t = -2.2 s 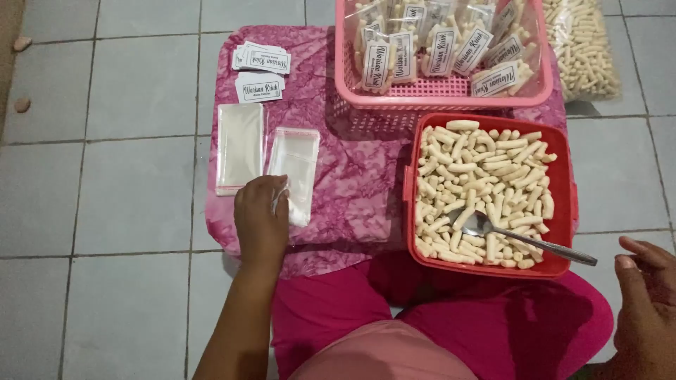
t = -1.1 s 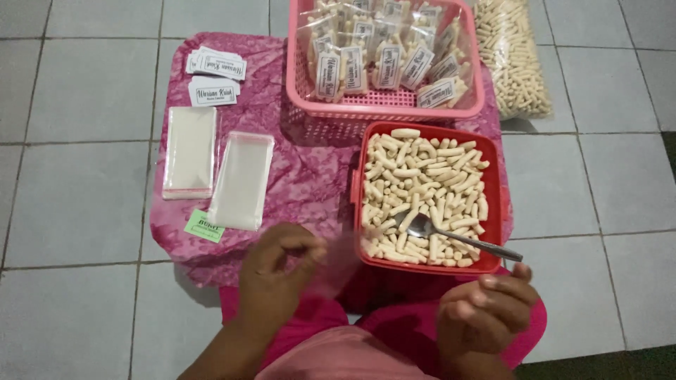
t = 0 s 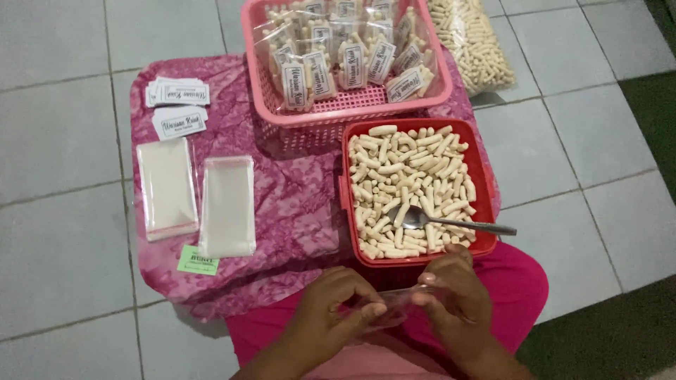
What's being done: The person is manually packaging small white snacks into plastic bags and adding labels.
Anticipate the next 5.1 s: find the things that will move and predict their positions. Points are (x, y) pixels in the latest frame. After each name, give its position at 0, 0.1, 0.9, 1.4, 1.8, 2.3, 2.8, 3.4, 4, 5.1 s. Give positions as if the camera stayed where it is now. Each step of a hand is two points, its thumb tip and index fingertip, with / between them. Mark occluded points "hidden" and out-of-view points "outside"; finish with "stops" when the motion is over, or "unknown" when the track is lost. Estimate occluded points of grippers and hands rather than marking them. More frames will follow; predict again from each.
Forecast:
clear plastic bag: (393, 307) (401, 303) (402, 268) (402, 274) (394, 289) (396, 306) (392, 305) (404, 256) (394, 269) (377, 268)
left hand: (382, 311)/(373, 310) (389, 309)/(379, 307) (381, 268)/(378, 264) (384, 266)/(383, 260) (381, 281)/(382, 266) (385, 289)/(392, 282) (376, 287)/(382, 269) (376, 263)/(371, 234) (372, 263)/(368, 258) (362, 262)/(353, 262)
right hand: (412, 300)/(424, 281) (419, 293)/(440, 272) (416, 286)/(458, 242) (423, 290)/(464, 237) (417, 306)/(437, 245) (443, 306)/(419, 301) (425, 322)/(441, 273) (434, 265)/(466, 213) (422, 293)/(446, 241) (427, 288)/(414, 272)

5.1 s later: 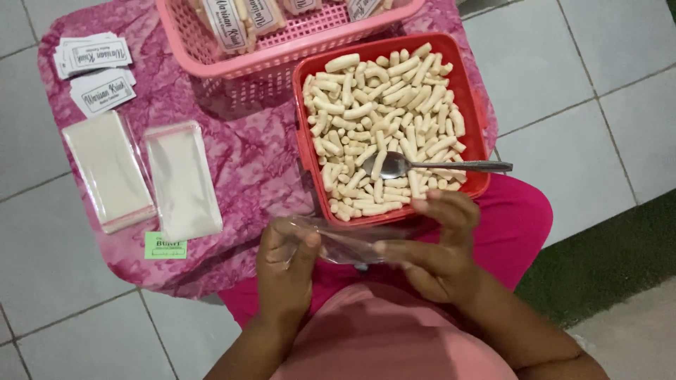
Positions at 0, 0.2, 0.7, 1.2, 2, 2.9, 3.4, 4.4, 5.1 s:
clear plastic bag: (336, 243) (335, 241) (348, 248) (329, 238) (282, 215) (275, 198) (289, 194) (305, 200) (330, 215)
metal spoon: (434, 166) (434, 166) (434, 166) (434, 166) (430, 171) (419, 165) (432, 157) (435, 208) (398, 224)
small bunch of white snack sticks: hidden hidden hidden hidden hidden (350, 181) (363, 168) (305, 202) (301, 198)
left hand: (317, 238)/(308, 239) (324, 243)/(313, 242) (317, 247)/(296, 182) (284, 219)/(292, 185) (208, 205)/(222, 178) (201, 189)/(214, 161) (213, 187)/(225, 161) (234, 185)/(252, 164) (277, 187)/(286, 152)
right hand: (395, 259)/(379, 244) (372, 258)/(368, 234) (381, 261)/(366, 237) (377, 250)/(355, 233) (460, 168)/(446, 160) (455, 142)/(452, 127) (485, 131)/(487, 113) (486, 230)/(498, 224) (442, 254)/(451, 251)

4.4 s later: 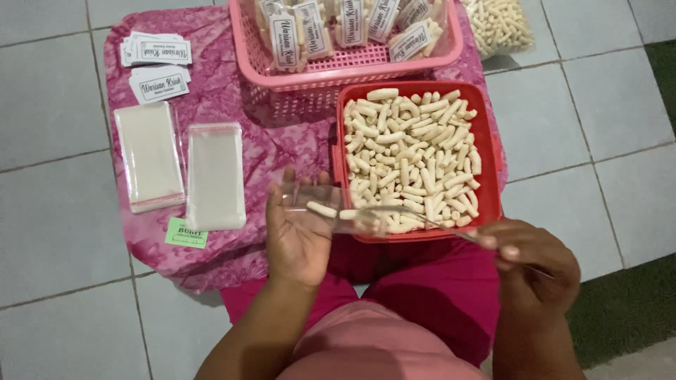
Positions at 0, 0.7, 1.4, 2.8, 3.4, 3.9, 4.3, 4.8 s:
clear plastic bag: (333, 211) (355, 227) (359, 225) (317, 206) (324, 204) (343, 212) (350, 220) (362, 227)
metal spoon: (454, 231) (416, 243) (429, 241) (444, 207) (481, 190) (424, 214) (464, 217) (423, 232)
small bunch of white snack sticks: (336, 212) (332, 208) (322, 203) (279, 197) (287, 196) (332, 203) (336, 210) (341, 214)
left hand: (272, 189)/(289, 173) (312, 195)/(323, 166) (318, 200)/(329, 168) (265, 196)/(273, 167) (266, 192)/(276, 167) (283, 194)/(293, 165) (299, 195)/(310, 170) (307, 197)/(324, 168)
right hand: (498, 257)/(511, 252) (454, 277)/(465, 274) (474, 273)/(487, 268) (471, 198)/(469, 182) (546, 172)/(546, 160) (462, 219)/(470, 207) (518, 242)/(531, 227) (470, 256)/(481, 242)

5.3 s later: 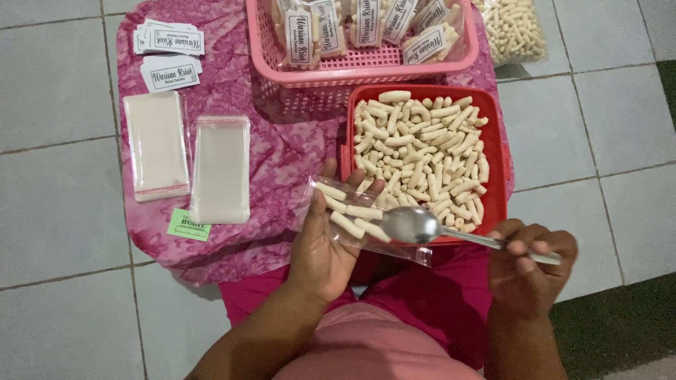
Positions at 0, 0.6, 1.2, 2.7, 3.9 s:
clear plastic bag: (368, 222) (366, 216) (372, 215) (376, 209) (370, 212)
metal spoon: (468, 237) (453, 232) (465, 235) (442, 236) (428, 241)
small bunch of white snack sticks: (349, 213) (343, 207) (351, 205) (349, 195) (348, 206)
left hand: (315, 195)/(332, 162) (323, 195)/(329, 160) (340, 203)/(332, 159) (337, 200)/(342, 159) (350, 215)/(341, 169)
right hand: (520, 260)/(541, 248) (505, 256)/(521, 240) (517, 259)/(535, 246) (495, 286)/(498, 282) (466, 281)/(470, 277)

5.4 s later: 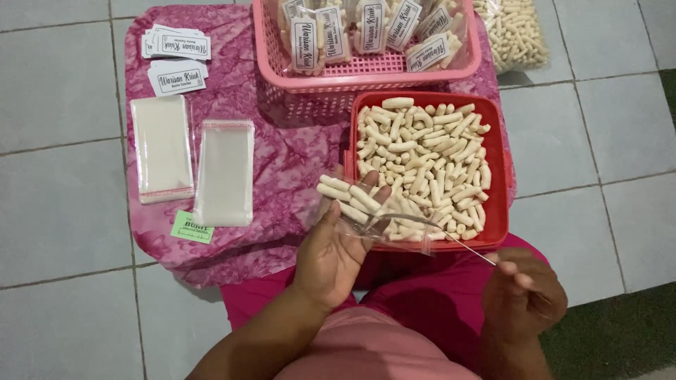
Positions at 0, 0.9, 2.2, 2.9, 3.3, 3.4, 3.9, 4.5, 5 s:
clear plastic bag: (375, 211) (367, 208) (386, 217) (381, 211) (381, 212) (382, 215) (396, 224) (386, 214) (386, 211)
metal spoon: (456, 241) (434, 234) (449, 240) (460, 236) (509, 228) (510, 224) (498, 212) (504, 213) (459, 216)
small bunch of white snack sticks: (350, 198) (346, 202) (368, 212) (361, 205) (363, 207) (366, 210) (380, 217) (366, 210) (367, 208)
left hand: (335, 206)/(346, 170) (336, 207)/(350, 175) (347, 211)/(363, 181) (340, 208)/(356, 180) (340, 210)/(358, 187) (342, 211)/(362, 191) (355, 217)/(375, 203) (349, 212)/(365, 200) (353, 212)/(367, 203)
right hand: (516, 281)/(521, 281) (468, 277)/(470, 278) (497, 270)/(503, 264) (509, 285)/(513, 284) (574, 262)/(601, 243) (578, 250)/(600, 236) (559, 203)/(572, 166) (575, 225)/(594, 199) (519, 249)/(523, 236)

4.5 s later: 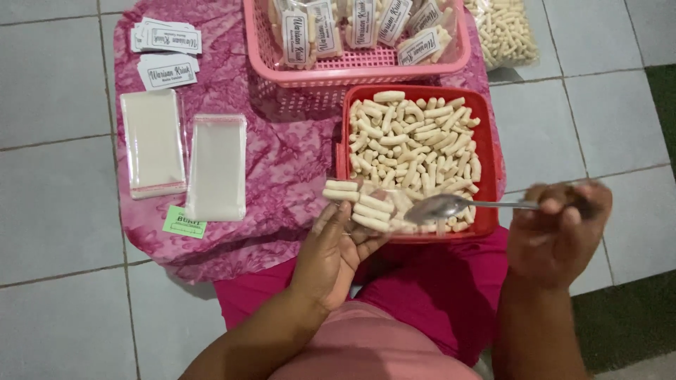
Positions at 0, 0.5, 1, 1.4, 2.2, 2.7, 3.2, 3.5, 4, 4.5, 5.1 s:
clear plastic bag: (380, 209) (380, 206) (378, 205) (377, 204) (375, 210) (339, 199) (392, 230) (407, 224) (418, 229) (404, 225) (405, 221)
metal spoon: (496, 205) (452, 209) (490, 213) (473, 238) (450, 260) (498, 217) (416, 184) stops
small bunch of white snack sticks: (360, 205) (361, 202) (363, 203) (360, 204) (349, 202) (315, 192) (355, 216) (372, 223) (378, 231) (373, 228) (374, 223)
left hand: (342, 208)/(359, 195) (347, 207)/(361, 198) (334, 205)/(363, 195) (334, 205)/(362, 181) (362, 214)/(355, 176) (326, 205)/(323, 177) (367, 234)/(363, 180) (376, 249)/(372, 201) (366, 245)/(360, 214) (360, 228)/(362, 205) (369, 241)/(359, 194)
right hand: (566, 216)/(585, 189) (512, 241)/(516, 227) (552, 241)/(586, 217) (529, 267)/(561, 249) (501, 297)/(526, 283) (524, 250)/(545, 253) (407, 294)/(410, 224) (408, 234)/(402, 216) (417, 245)/(411, 228) (406, 244)/(405, 234) (400, 233)/(402, 216)

